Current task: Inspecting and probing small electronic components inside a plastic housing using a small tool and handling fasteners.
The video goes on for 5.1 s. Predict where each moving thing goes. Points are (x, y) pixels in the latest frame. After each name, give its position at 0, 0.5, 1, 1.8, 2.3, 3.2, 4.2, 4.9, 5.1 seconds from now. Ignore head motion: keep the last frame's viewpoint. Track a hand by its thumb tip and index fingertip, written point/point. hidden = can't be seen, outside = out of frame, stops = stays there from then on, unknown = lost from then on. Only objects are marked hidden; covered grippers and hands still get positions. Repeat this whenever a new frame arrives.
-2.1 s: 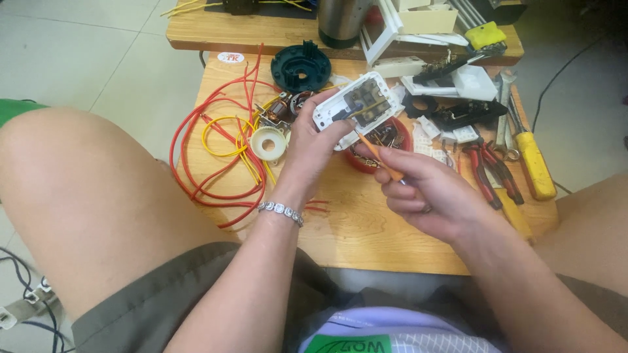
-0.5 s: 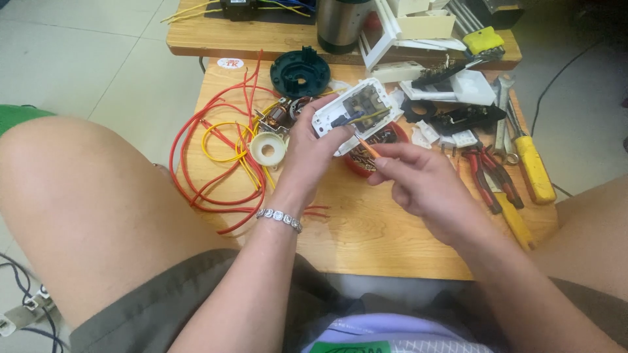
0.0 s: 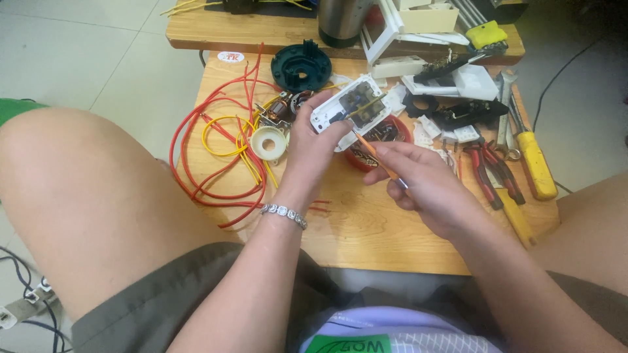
small orange screwdriver: (375, 154) (378, 141) (375, 142) (373, 143) (374, 143) (372, 144) (372, 146) (378, 151) (379, 154)
left hand: (350, 123)/(329, 94) (335, 114)/(321, 102) (332, 116)/(326, 106) (333, 119)/(331, 104) (335, 117)/(331, 104) (343, 118)/(331, 103) (349, 116)/(327, 104) (355, 118)/(333, 102) (356, 121)/(333, 100)
right hand: (383, 150)/(370, 148) (382, 156)/(382, 140) (386, 156)/(381, 143) (385, 154)/(377, 150) (387, 154)/(381, 146) (386, 153)/(377, 149) (381, 155)/(373, 146) (384, 149)/(373, 159) (383, 146)/(375, 158)

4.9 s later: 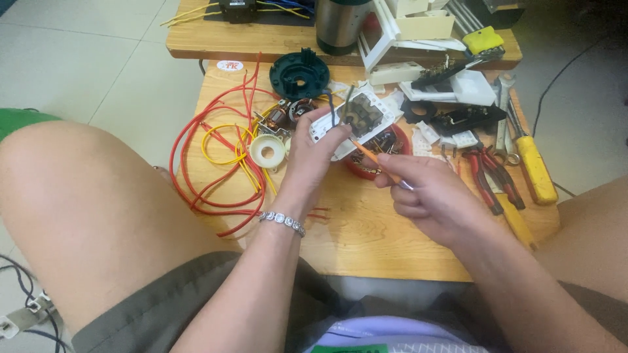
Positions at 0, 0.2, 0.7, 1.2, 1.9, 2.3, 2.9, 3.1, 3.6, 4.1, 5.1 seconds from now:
left hand: (353, 126)/(331, 110) (354, 130)/(331, 108) (348, 121)/(325, 112) (334, 119)/(327, 114) (334, 124)/(331, 115) (343, 123)/(327, 115) (349, 129)/(331, 117) (350, 127)/(329, 117) (353, 130)/(333, 116) (352, 131)/(332, 116) (358, 129)/(337, 111)
right hand: (382, 157)/(371, 168) (381, 155)/(373, 167) (378, 157)/(362, 169) (377, 171)/(371, 151) (380, 163)/(370, 149) (376, 165)/(366, 153) (381, 166)/(367, 153) (377, 166)/(368, 152) (379, 162)/(365, 152) (382, 160)/(366, 156) (379, 159)/(364, 161)

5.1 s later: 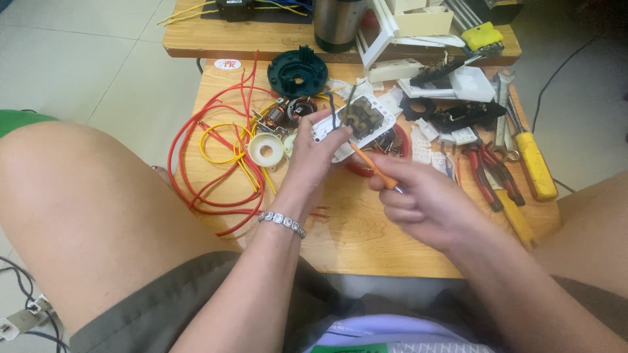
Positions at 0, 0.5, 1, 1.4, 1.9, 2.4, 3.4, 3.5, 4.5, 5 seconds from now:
white socket plate with wires: (354, 125) (355, 123) (350, 121) (352, 122) (352, 122) (339, 122) (346, 127) (347, 126) (349, 132) (348, 133)
small orange screwdriver: (372, 165) (372, 163) (371, 167) (367, 160) (368, 163) (363, 154) (359, 160) stops
left hand: (356, 129)/(335, 112) (357, 128)/(336, 110) (347, 125)/(327, 107) (350, 127)/(329, 109) (349, 130)/(328, 110) (317, 117)/(314, 115) (317, 129)/(320, 114) stops
right hand: (377, 159)/(362, 161) (378, 157)/(367, 161) (370, 154)/(354, 156) (367, 166)/(358, 147) (368, 164)/(358, 152) (368, 161)/(359, 143) (364, 162)/(356, 148) stops

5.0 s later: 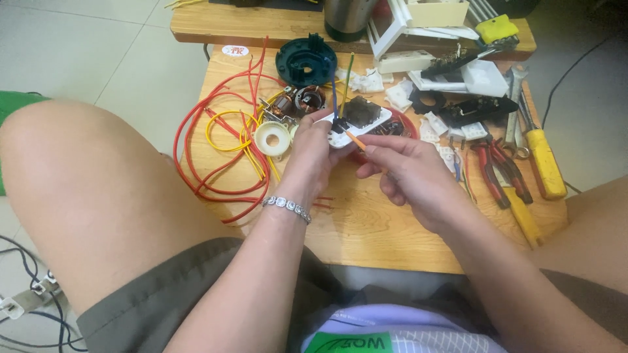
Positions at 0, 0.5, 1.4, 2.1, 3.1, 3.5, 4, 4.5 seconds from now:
white socket plate with wires: (355, 122) (353, 123) (354, 120) (351, 121) (350, 120) (340, 117) (388, 162) (385, 168)
small orange screwdriver: (366, 150) (367, 149) (367, 149) (362, 149) (364, 154) (395, 131) (420, 120) (410, 124)
left hand: (326, 115)/(330, 104) (324, 119)/(327, 106) (331, 112)/(332, 101) (353, 106)/(326, 107) (347, 116)/(324, 108) (344, 109)/(320, 107) (388, 157)/(371, 146) (394, 156)/(376, 153)
right hand: (371, 150)/(362, 139) (373, 151)/(364, 139) (372, 152)/(362, 138) (368, 154)/(360, 141) (366, 150)/(354, 140) (378, 144)/(377, 132) (389, 133)/(393, 124) (381, 138)/(387, 138)

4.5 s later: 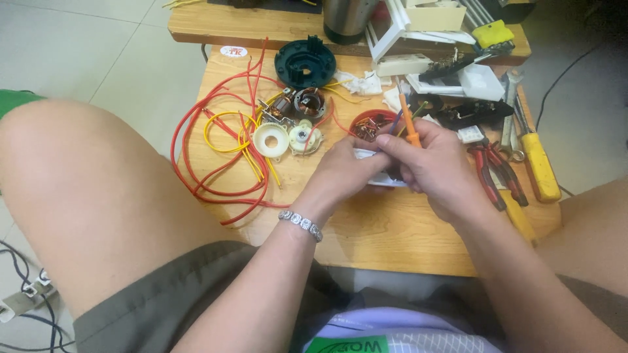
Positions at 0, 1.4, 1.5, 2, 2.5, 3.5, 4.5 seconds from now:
white socket plate with wires: (385, 169) (394, 176) (381, 158) (361, 151) (359, 160) (366, 160) (366, 161)
small orange screwdriver: (409, 125) (419, 125) (457, 114) (411, 155) (407, 136) (416, 136) (414, 138)
left hand: (393, 156)/(375, 153) (390, 161)/(383, 167) (378, 137)/(369, 150) (314, 93)/(344, 133) (327, 90)/(340, 77) (329, 100)/(335, 105) (355, 128)/(348, 113)
right hand: (381, 138)/(387, 139) (390, 141)/(397, 128) (422, 118)/(430, 106) (391, 136)/(389, 147) (388, 148)/(385, 154) (398, 149)/(391, 154) (396, 152)/(390, 155)

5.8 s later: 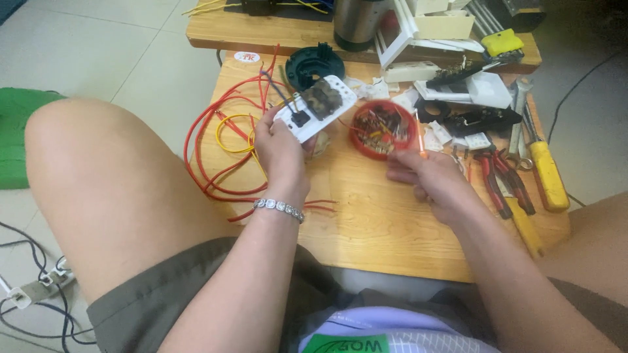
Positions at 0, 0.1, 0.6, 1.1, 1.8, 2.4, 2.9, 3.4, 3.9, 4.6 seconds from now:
white socket plate with wires: (314, 108) (327, 115) (390, 174) (382, 173) (379, 173) (379, 127) (374, 114) (412, 95) (421, 64) (375, 77)
small orange screwdriver: (421, 142) (424, 139) (440, 139) (433, 143) (428, 145) (433, 137) (425, 136) (450, 118) (457, 77) (416, 84)
left hand: (276, 120)/(275, 107) (289, 119)/(293, 106) (356, 166)/(366, 157) (351, 159)/(349, 150) (370, 196)/(355, 151) (390, 141)/(346, 122) (377, 138)/(365, 124) (382, 129)/(374, 117) (379, 127)/(380, 114) (357, 123)/(360, 110)
right hand: (401, 154)/(392, 156) (402, 152)/(397, 150) (416, 150)/(414, 151) (415, 159)/(415, 153) (413, 163)/(412, 159) (404, 146)/(409, 146) (397, 145)/(400, 139) (423, 122)/(424, 131) (433, 83)/(429, 85) (393, 93)/(398, 96)

